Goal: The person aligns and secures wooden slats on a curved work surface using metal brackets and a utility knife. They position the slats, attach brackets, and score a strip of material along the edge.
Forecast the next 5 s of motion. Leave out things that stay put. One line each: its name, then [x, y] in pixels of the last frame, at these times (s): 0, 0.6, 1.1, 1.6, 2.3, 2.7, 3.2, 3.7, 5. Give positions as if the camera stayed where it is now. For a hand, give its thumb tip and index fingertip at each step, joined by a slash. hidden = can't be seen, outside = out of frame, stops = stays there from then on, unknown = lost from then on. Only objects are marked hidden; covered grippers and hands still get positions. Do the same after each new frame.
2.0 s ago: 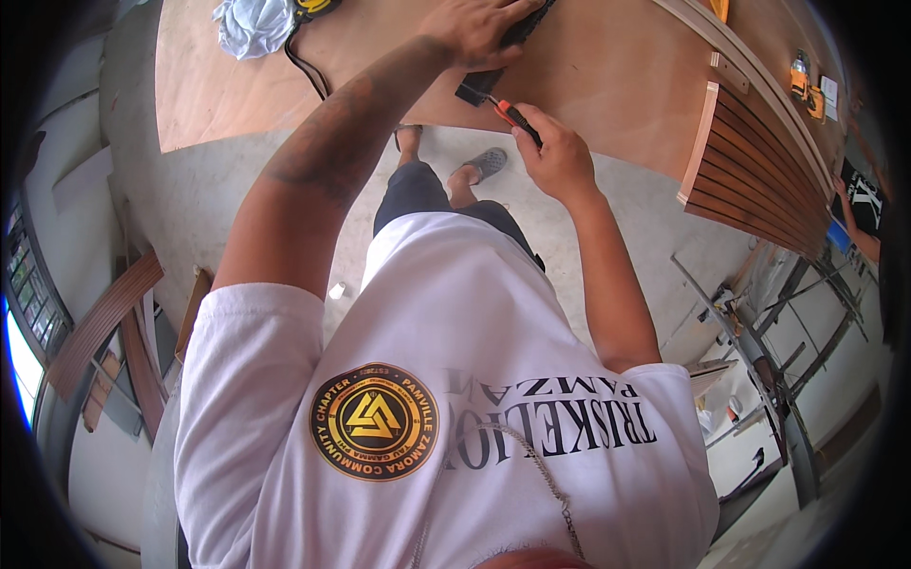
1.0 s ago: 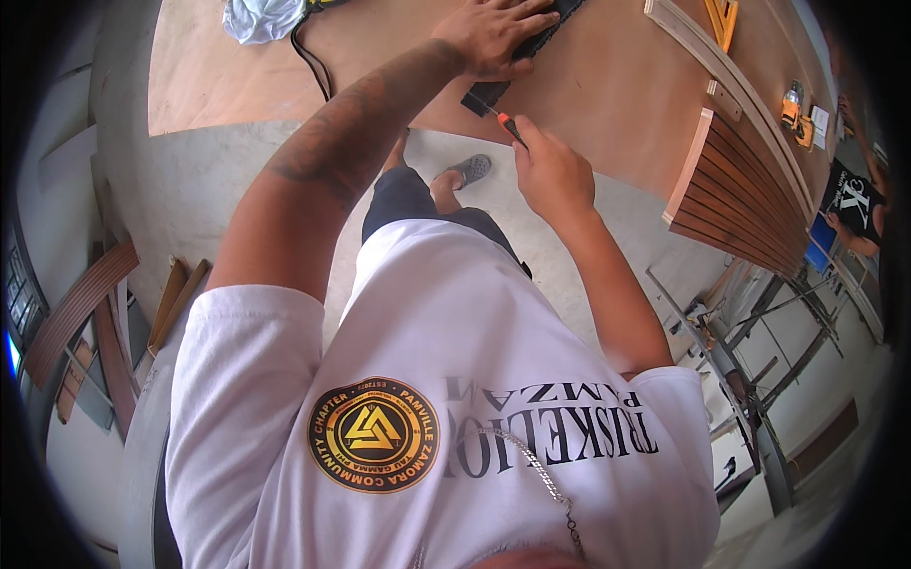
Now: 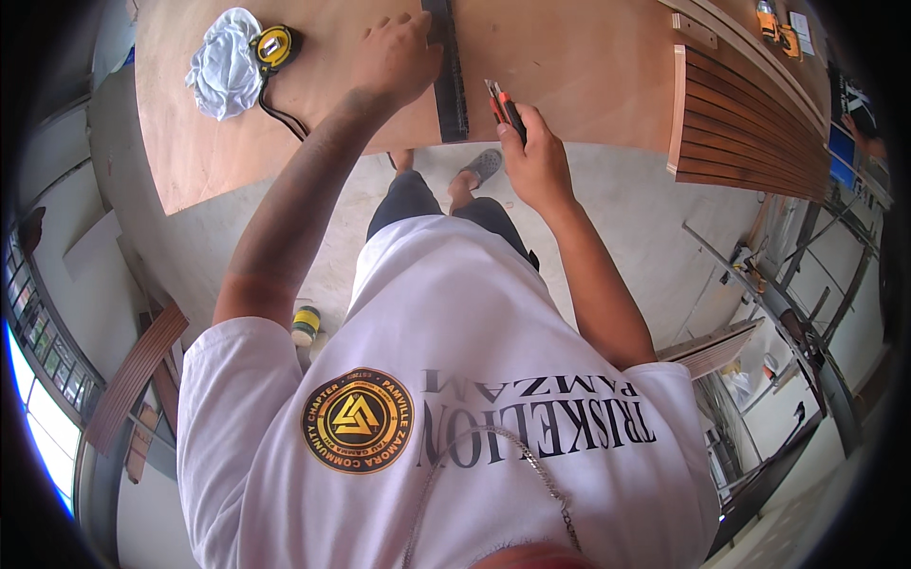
orange and black utility knife: [507, 110] [485, 117] [481, 130] [486, 147] [484, 76] [477, 49] [475, 54] [476, 65] [490, 139]
left hand: [430, 48]/[433, 17] [436, 74]/[463, 33] [439, 74]/[464, 33] [438, 74]/[463, 35] [439, 73]/[454, 9] [442, 72]/outside unknown
right hand: [504, 124]/[507, 110] [480, 130]/[488, 118] [482, 150]/[495, 135] [486, 167]/[499, 147] [476, 88]/[488, 74] [472, 61]/[485, 55] [478, 72]/[489, 66] [475, 80]/[488, 76] [489, 159]/[501, 140]

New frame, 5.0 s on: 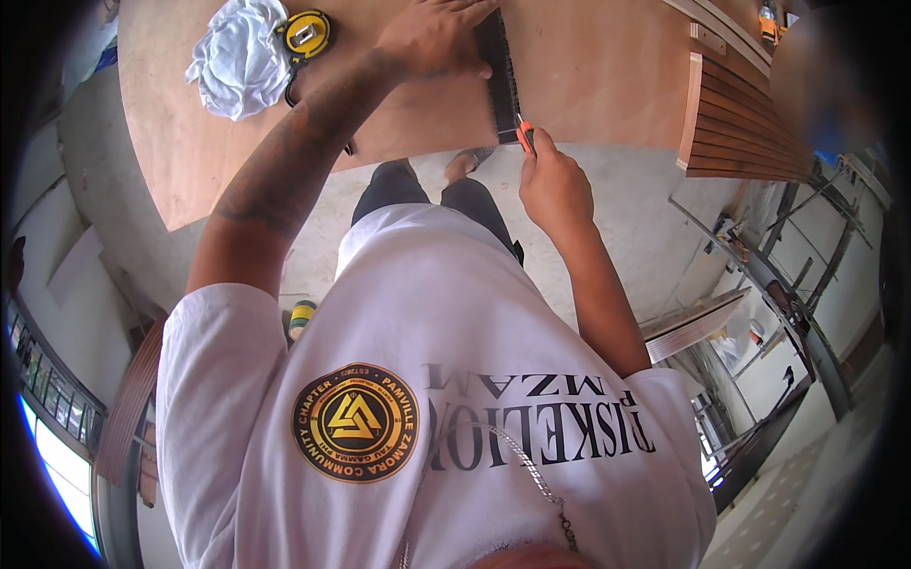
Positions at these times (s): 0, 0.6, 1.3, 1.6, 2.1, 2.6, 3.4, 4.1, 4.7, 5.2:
orange and black utility knife: [527, 138] [527, 151] [537, 152] [532, 152] [525, 148] [530, 151] [532, 150] [545, 63] [577, 71] [535, 61]
right hand: [528, 159]/[537, 139] [529, 169]/[537, 151] [540, 172]/[544, 141] [532, 170]/[538, 140] [523, 170]/[535, 139] [533, 172]/[541, 137] [535, 170]/[543, 139] [517, 88]/[547, 75] [552, 89]/[568, 84] [518, 84]/[536, 72]

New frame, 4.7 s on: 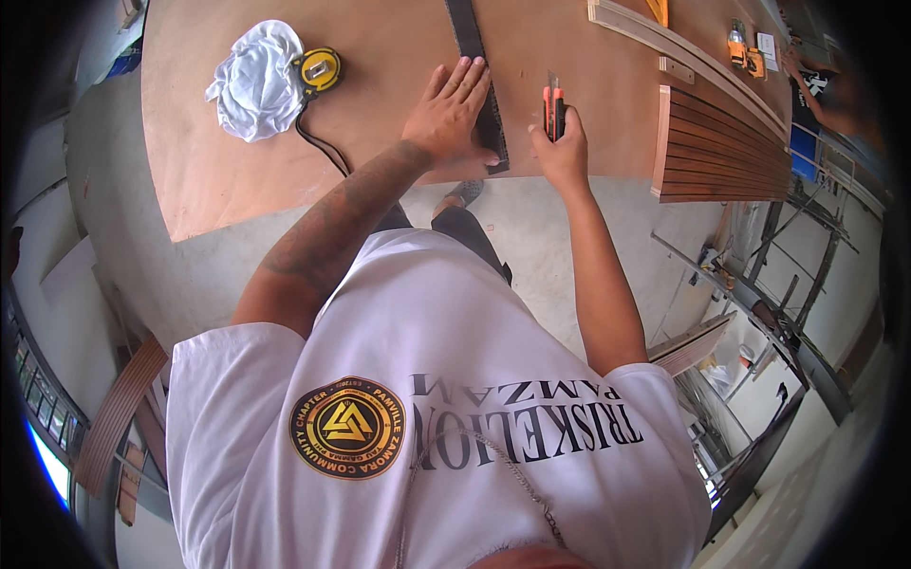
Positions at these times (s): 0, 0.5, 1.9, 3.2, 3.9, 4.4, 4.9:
orange and black utility knife: [554, 110] [516, 102] [512, 97] [515, 107] [519, 101] [500, 106] [582, 192]
left hand: [494, 156]/[487, 69] [490, 156]/[483, 69] [459, 158]/[486, 73] [459, 162]/[484, 73] unknown
right hand: [532, 127]/[546, 122] [501, 123]/[517, 112] [492, 112]/[507, 104] [492, 125]/[508, 118] [496, 122]/[513, 113] [491, 128]/[504, 110] [565, 202]/[579, 191]

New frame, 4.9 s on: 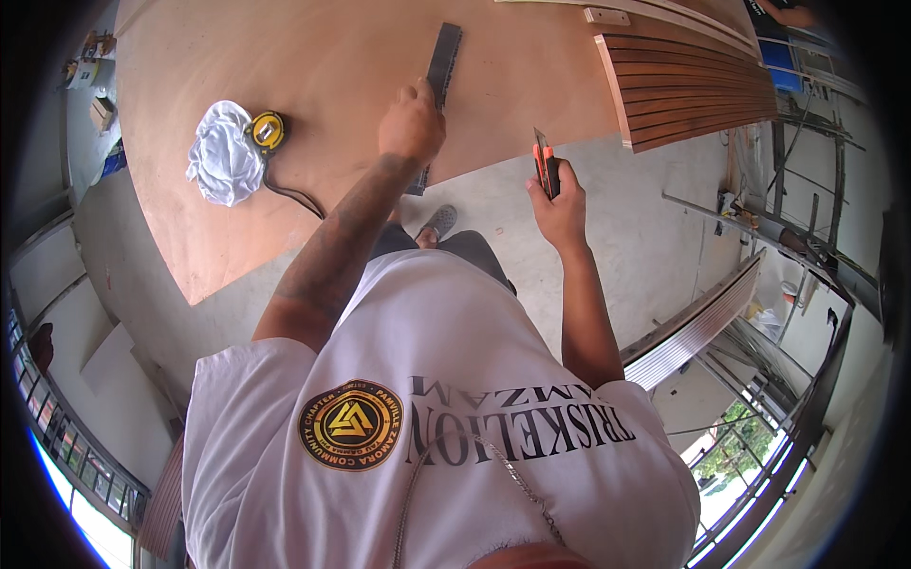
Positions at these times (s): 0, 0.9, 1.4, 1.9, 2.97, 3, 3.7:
orange and black utility knife: [545, 166] [485, 179] [452, 174] [451, 174] [472, 189] [473, 191] [499, 111]
long black strip: [434, 102] [414, 110] [431, 115] stops
left hand: [438, 115]/[425, 94] [402, 101]/[392, 88] [403, 158]/[430, 119] [409, 166]/[436, 125] [409, 171]/[439, 130] [409, 172]/[439, 130] [404, 169]/[429, 110]
right hand: [530, 181]/[542, 166] [476, 195]/[477, 193] [439, 190]/[449, 175] [422, 187]/[443, 187] [442, 199]/[454, 194] [445, 201]/[457, 197] [478, 118]/[498, 116]

